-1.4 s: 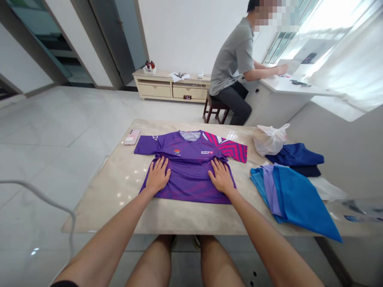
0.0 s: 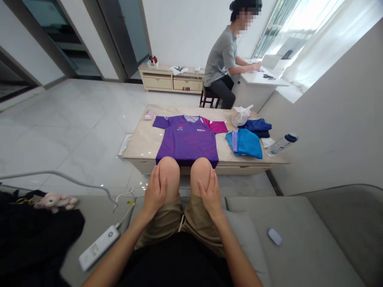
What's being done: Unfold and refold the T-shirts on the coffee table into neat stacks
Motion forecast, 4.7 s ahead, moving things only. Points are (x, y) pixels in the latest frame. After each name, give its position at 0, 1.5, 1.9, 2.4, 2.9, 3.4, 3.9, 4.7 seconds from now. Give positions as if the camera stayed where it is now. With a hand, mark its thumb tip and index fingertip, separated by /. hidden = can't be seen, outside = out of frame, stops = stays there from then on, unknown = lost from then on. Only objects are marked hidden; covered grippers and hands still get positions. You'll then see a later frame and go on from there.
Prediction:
left hand: (164, 180)/(159, 167) (170, 145)/(172, 143) (170, 146)/(172, 140) (173, 158)/(177, 159) (172, 161)/(176, 161) (169, 162)/(174, 161) (165, 160)/(170, 161) (194, 145)/(191, 144)
right hand: (200, 182)/(211, 169) (204, 151)/(205, 146) (200, 149)/(202, 144) (206, 156)/(202, 158) (204, 164)/(203, 158) (206, 165)/(206, 158) (200, 148)/(200, 150) (207, 146)/(207, 146)

